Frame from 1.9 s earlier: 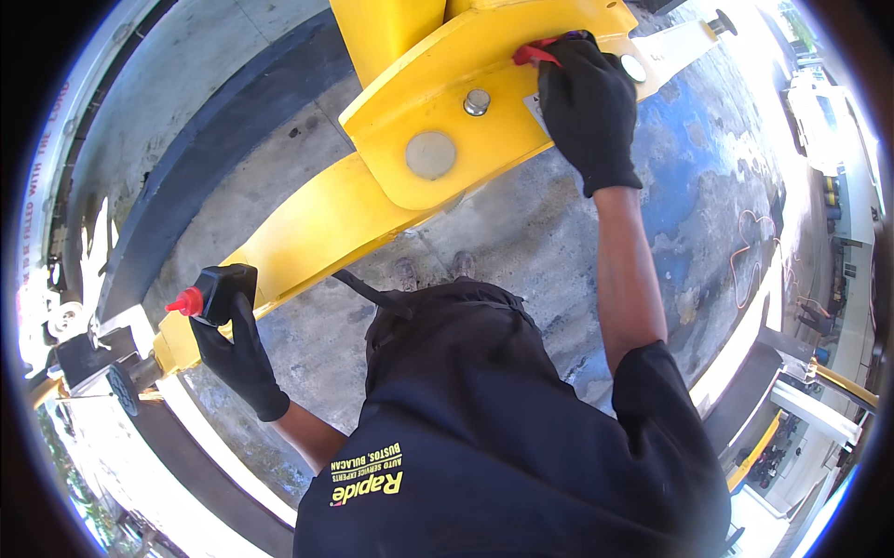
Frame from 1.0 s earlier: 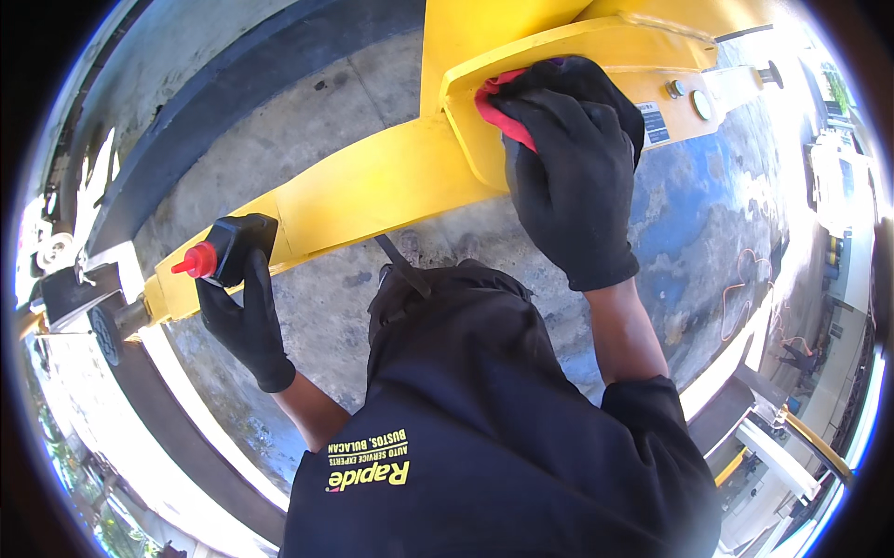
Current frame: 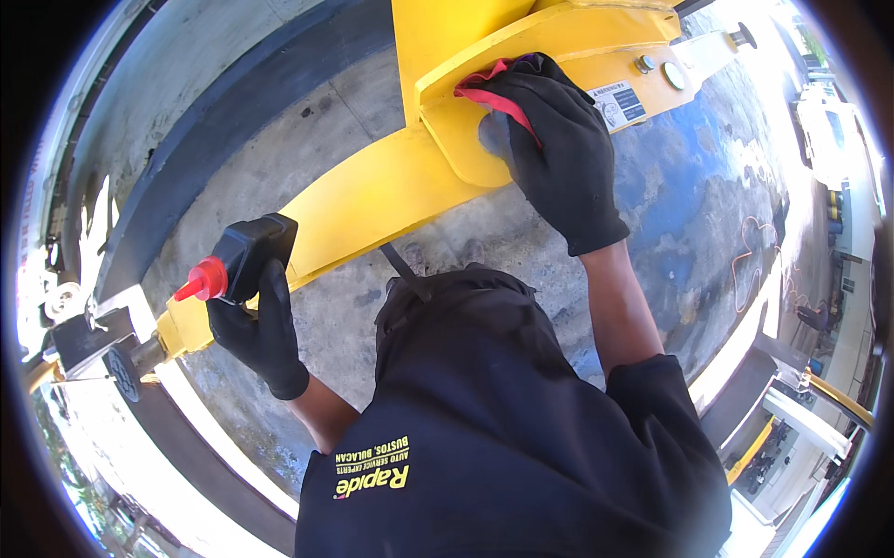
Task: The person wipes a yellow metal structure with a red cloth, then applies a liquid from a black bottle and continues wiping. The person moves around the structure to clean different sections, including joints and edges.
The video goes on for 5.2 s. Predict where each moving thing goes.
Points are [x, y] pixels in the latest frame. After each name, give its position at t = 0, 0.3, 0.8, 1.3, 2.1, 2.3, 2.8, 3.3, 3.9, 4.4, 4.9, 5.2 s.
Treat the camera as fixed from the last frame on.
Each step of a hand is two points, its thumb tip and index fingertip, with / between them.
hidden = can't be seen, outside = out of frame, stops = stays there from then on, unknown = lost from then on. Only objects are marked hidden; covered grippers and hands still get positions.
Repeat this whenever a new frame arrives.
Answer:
red and black cloth: [510, 86] [518, 99] [558, 17] outside outside hidden hidden [539, 17] [561, 14] [587, 45] [664, 57] [603, 68]
black bottle with red nozzle: [247, 258] [239, 266] [250, 259] [290, 232] [325, 235] [337, 206] [327, 227] [341, 226] [302, 243] [335, 198] [288, 226] [317, 204]
left hand: [267, 265]/[242, 246] [257, 275]/[227, 258] [268, 266]/[240, 249] [315, 251]/[275, 222] [357, 246]/[316, 217] [361, 228]/[324, 190] [352, 240]/[311, 205] [366, 243]/[325, 205] [321, 255]/[305, 232] [354, 212]/[324, 178] [298, 239]/[276, 213] [331, 217]/[308, 190]
right hand: [506, 118]/[486, 97] [550, 127]/[554, 97] [482, 49]/[564, 12] [631, 23]/outside outside unknown

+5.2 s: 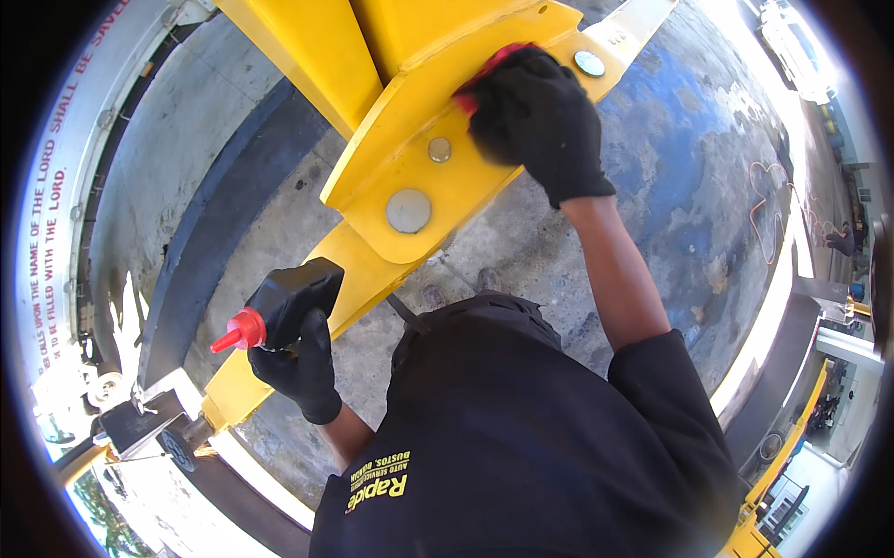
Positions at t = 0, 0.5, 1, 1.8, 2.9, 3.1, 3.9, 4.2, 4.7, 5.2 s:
red and black cloth: [497, 98] [472, 127] [500, 107] [494, 156] [408, 192] [412, 185] [500, 106] [553, 91] [527, 70] [567, 44]
black bottle with red nozzle: [289, 304] [298, 307] [316, 316] [321, 334] [319, 337] [320, 328] [325, 307] [318, 316] [327, 313] [317, 340]
left hand: [302, 312]/[280, 295] [321, 317]/[299, 298] [337, 328]/[311, 308] [341, 341]/[320, 324] [341, 345]/[319, 329] [341, 339]/[313, 319] [345, 312]/[320, 294] [342, 321]/[319, 303] [353, 318]/[324, 300] [337, 338]/[319, 319]
right hand: [493, 99]/[488, 81] [473, 128]/[461, 117] [490, 114]/[484, 102] [505, 151]/[503, 145] [409, 225]/[401, 193] [390, 213]/[389, 199] [505, 113]/[496, 97] [568, 84]/[559, 71] [530, 71]/[521, 66] [574, 53]/[566, 43]

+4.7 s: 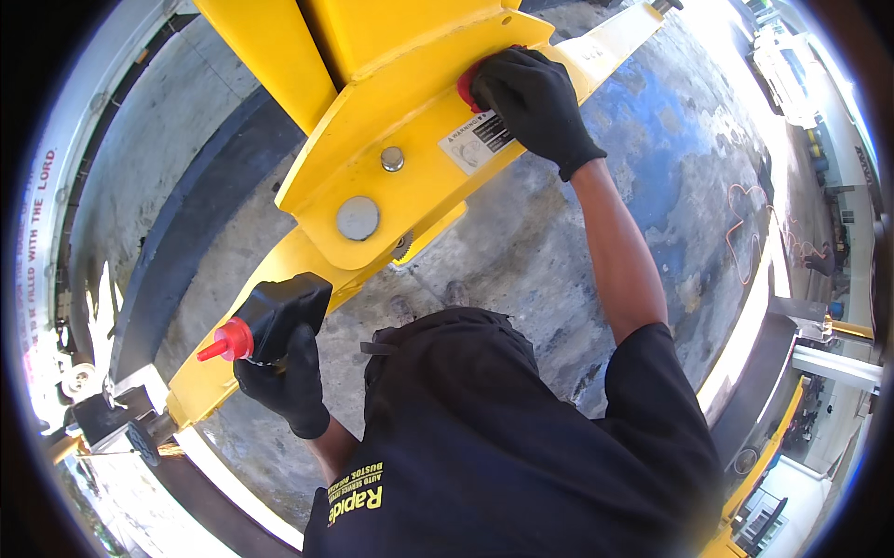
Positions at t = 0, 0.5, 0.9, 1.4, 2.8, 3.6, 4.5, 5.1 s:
red and black cloth: [486, 81] [532, 55] [541, 55] [562, 119] [459, 185] [342, 280] [370, 318] [364, 347]
black bottle with red nozzle: [277, 317] [268, 342] [288, 319] [306, 301] [247, 370] [197, 383] [215, 401] [216, 435]
left hand: [301, 323]/[275, 304] [286, 341]/[271, 322] [313, 322]/[294, 300] [330, 311]/[312, 289] [270, 366]/[241, 357] [212, 398]/[186, 384] [225, 411]/[194, 388] [231, 438]/[206, 420]
right hand: [489, 82]/[481, 77] [538, 64]/[532, 54] [553, 58]/[543, 56] [567, 93]/[575, 82] [436, 209]/[440, 189] [336, 297]/[331, 258] [357, 329]/[360, 288] [350, 344]/[357, 327]

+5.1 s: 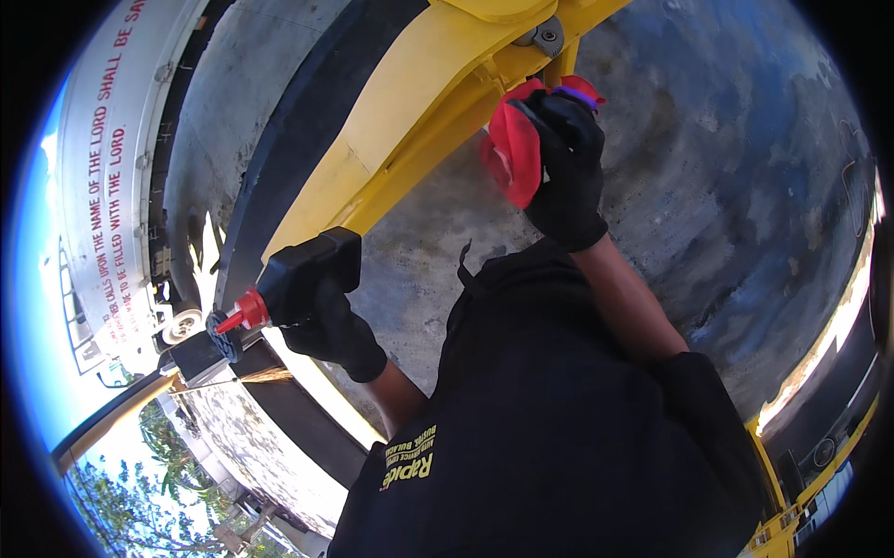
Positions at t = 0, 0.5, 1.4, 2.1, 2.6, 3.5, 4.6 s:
red and black cloth: [524, 137] [471, 104] [456, 109] [452, 104] [427, 140] [466, 46] hidden
black bottle with red nozzle: [300, 278] [310, 274] [321, 277] [329, 275] [334, 291] [351, 275] [674, 113]
left hand: [320, 276]/[290, 261] [328, 282]/[309, 256] [334, 284]/[305, 266] [344, 283]/[318, 259] [350, 294]/[315, 275] [373, 279]/[343, 258] [692, 137]/[667, 97]
right hand: [502, 146]/[519, 94] [464, 120]/[469, 100] [430, 127]/[436, 106] [433, 124]/[445, 109] [417, 157]/[421, 122] [429, 94]/[428, 59] [768, 120]/[760, 94]

